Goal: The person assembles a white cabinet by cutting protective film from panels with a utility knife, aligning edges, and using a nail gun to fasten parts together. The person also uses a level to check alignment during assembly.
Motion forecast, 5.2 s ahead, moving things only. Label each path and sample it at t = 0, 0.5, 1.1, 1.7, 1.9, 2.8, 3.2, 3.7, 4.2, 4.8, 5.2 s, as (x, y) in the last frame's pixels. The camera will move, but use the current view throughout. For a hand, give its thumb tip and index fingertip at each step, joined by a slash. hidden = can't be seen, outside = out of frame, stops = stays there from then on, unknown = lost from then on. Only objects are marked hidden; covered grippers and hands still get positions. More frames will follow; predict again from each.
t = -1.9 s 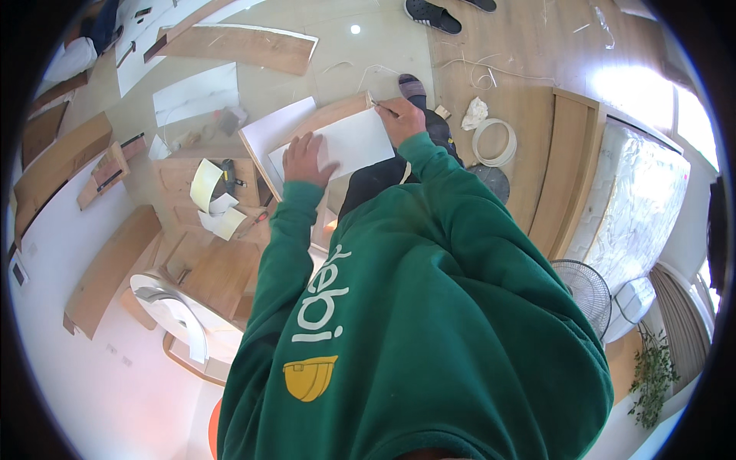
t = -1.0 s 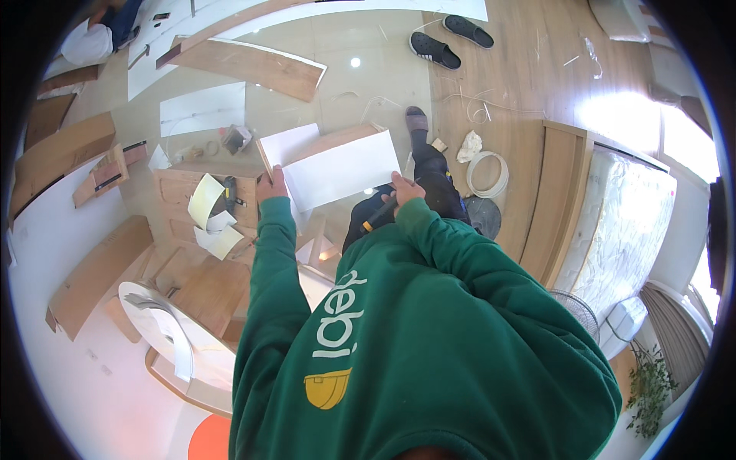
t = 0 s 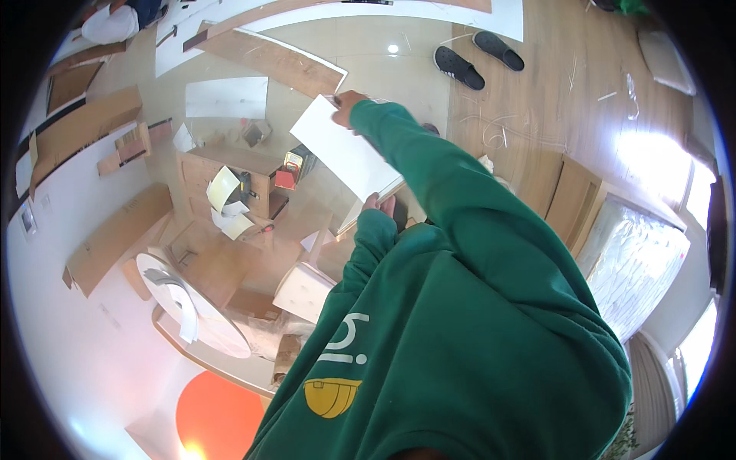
white wooden drawer box: (348, 159) (352, 156) (364, 156) (319, 119) (315, 115) (321, 104) (323, 103) (321, 103) (323, 103) (330, 101) (329, 101)
black and yellow utility knife: (367, 158) (377, 130) (378, 195) (340, 119) (338, 114) (339, 119) stops
left hand: (367, 192)/(373, 192) (319, 202)/(320, 198) (330, 113)/(326, 103) (329, 115)/(328, 110) stops
right hand: (339, 116)/(343, 116) (368, 142)/(380, 142) (360, 185)/(374, 177) (334, 121)/(345, 115) (331, 117)/(342, 114) (333, 120)/(342, 118) (333, 122)/(342, 119) (334, 123)/(342, 119) (337, 127)/(346, 124) (334, 129)/(344, 126) (336, 123)/(345, 122)

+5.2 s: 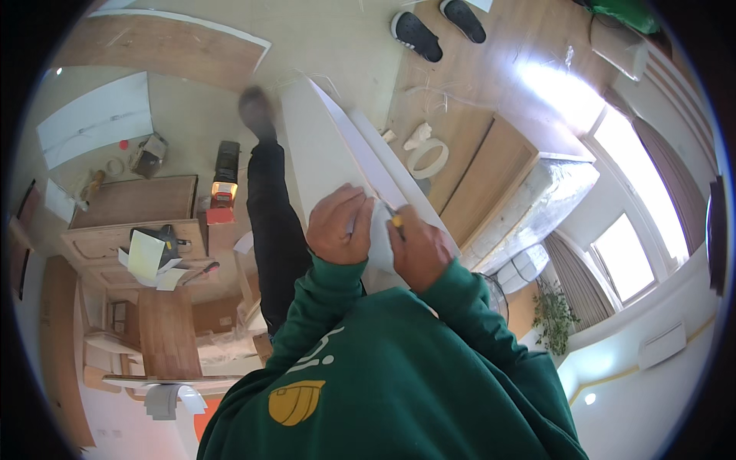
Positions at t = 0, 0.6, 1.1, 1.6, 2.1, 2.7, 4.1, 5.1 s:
white wooden drawer box: (357, 172) (371, 181) (378, 181) (380, 194) (385, 198) (397, 195) (387, 177) (385, 183)
black and yellow utility knife: (399, 225) (395, 232) (386, 222) (412, 232) (453, 239) (416, 235) (384, 230) (380, 237)
left hand: (368, 206)/(364, 199) (355, 202)/(351, 193) (357, 201)/(354, 196) (355, 198)/(351, 189) (372, 216)/(384, 208) (352, 209)/(348, 190) (351, 210)/(354, 199) (348, 216)/(353, 205)
right hand: (395, 227)/(407, 223) (392, 235)/(405, 232) (397, 232)/(400, 226) (404, 235)/(415, 235) (445, 245)/(446, 239) (408, 242)/(418, 217) (385, 239)/(394, 231) (391, 246)/(396, 240)

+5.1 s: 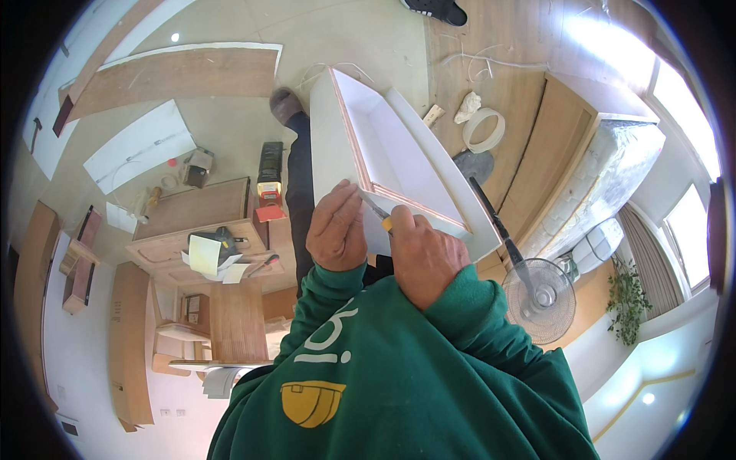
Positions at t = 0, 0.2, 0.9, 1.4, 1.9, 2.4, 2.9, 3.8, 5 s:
white wooden drawer box: (391, 164) (391, 163) (381, 165) (384, 162) (388, 168) (389, 171) (392, 176) (398, 189) (396, 191)
black and yellow utility knife: (389, 225) (389, 222) (386, 203) (389, 209) (390, 212) (392, 209) (389, 203) (391, 195) (391, 185)
left hand: (355, 205)/(357, 194) (356, 205)/(356, 194) (360, 197)/(362, 184) (361, 196)/(362, 186) (359, 196)/(361, 185) (360, 194)/(359, 185) (356, 193)/(352, 183) (355, 180)/(348, 168) (351, 176)/(349, 161)
right hand: (402, 234)/(407, 227) (405, 234)/(408, 228) (398, 216)/(403, 205) (401, 223)/(406, 212) (406, 227)/(410, 214) (405, 224)/(410, 211) (407, 224)/(410, 211) (406, 206)/(409, 197) (407, 200)/(411, 191)

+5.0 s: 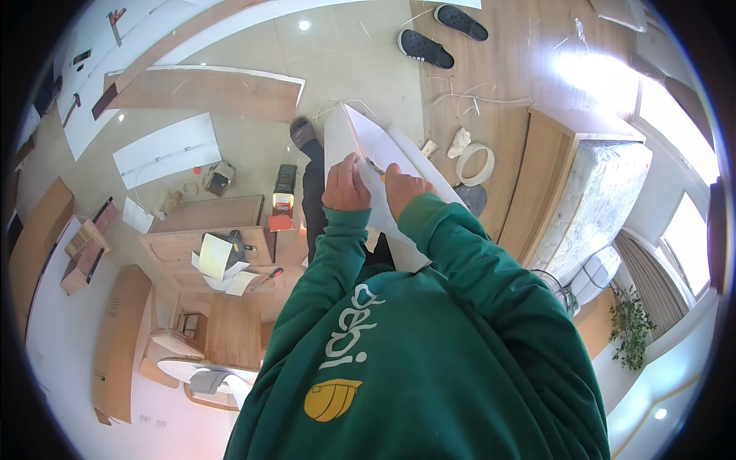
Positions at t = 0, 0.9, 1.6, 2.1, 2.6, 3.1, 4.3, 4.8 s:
white wooden drawer box: (385, 178) (391, 179) (402, 181) (401, 187) (388, 184) (399, 193) (398, 177) (397, 177)
black and yellow utility knife: (383, 178) (412, 177) (378, 148) (487, 155) (475, 213) (462, 217) (414, 185) (407, 192)
left hand: (353, 166)/(352, 154) (351, 167)/(348, 151) (347, 163)/(341, 149) (366, 163)/(361, 157) (417, 203)/(420, 194) (410, 196)/(413, 189) (340, 152)/(339, 153) (342, 155)/(340, 154)
right hand: (395, 190)/(399, 184) (409, 181)/(418, 181) (371, 155)/(381, 160) (467, 160)/(472, 165) (463, 216)/(463, 213) (450, 220)/(456, 213) (406, 195)/(410, 172) (399, 197)/(403, 181)

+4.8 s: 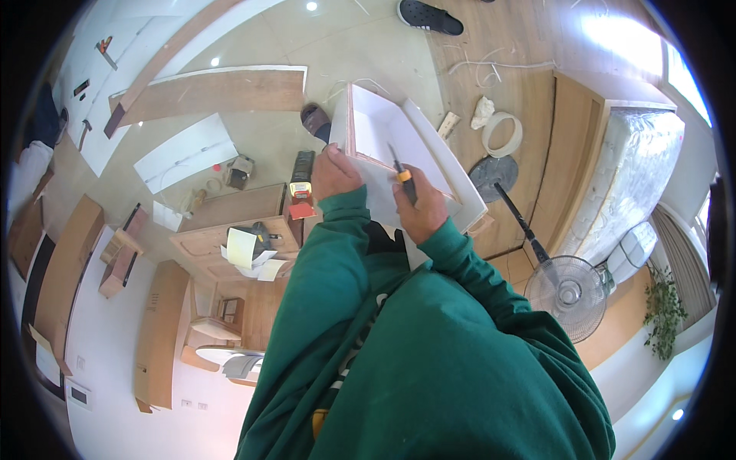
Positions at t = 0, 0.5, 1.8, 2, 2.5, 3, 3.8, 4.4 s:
black and yellow utility knife: (406, 182) (395, 179) (397, 187) (396, 181) (394, 176) (411, 192) (429, 198) (440, 204)
right hand: (397, 188)/(402, 170) (395, 189)/(406, 186) (410, 196)/(413, 191) (408, 193)/(410, 189) (408, 190)/(411, 184) (421, 199)/(424, 195) (431, 208)/(438, 206) (440, 208)/(447, 203)

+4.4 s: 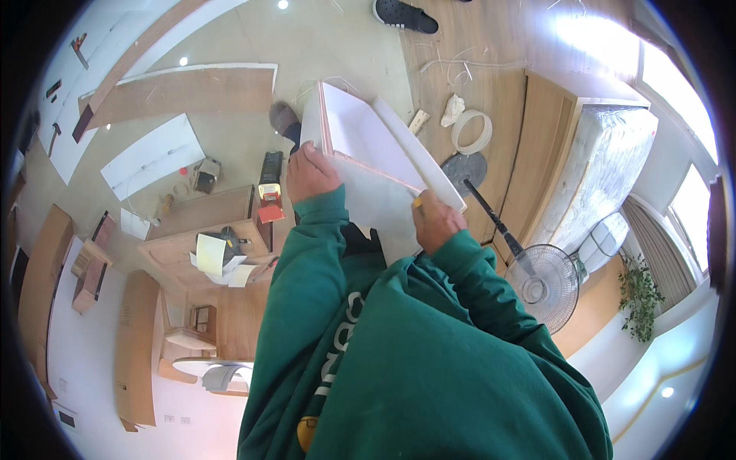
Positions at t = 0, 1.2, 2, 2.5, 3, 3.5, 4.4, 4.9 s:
white wooden drawer box: (371, 163) (419, 167) (421, 154) (415, 154) (406, 149) (412, 144) (418, 152) (417, 149)
black and yellow utility knife: (419, 205) (465, 115) (471, 178) (488, 185) hidden hidden (484, 177) (498, 184)
left hand: (310, 147)/(312, 145) (370, 188)/(354, 170) (378, 209)/(364, 189) (402, 209)/(377, 190) (412, 213)/(395, 189) (409, 213)/(394, 188) stops
right hand: (419, 209)/(426, 204) (472, 128)/(471, 116) (466, 192)/(468, 179) (464, 149)/(463, 135) (471, 133)/(475, 122) (432, 178)/(429, 170) (454, 149)/(453, 147) (467, 142)/(465, 138)

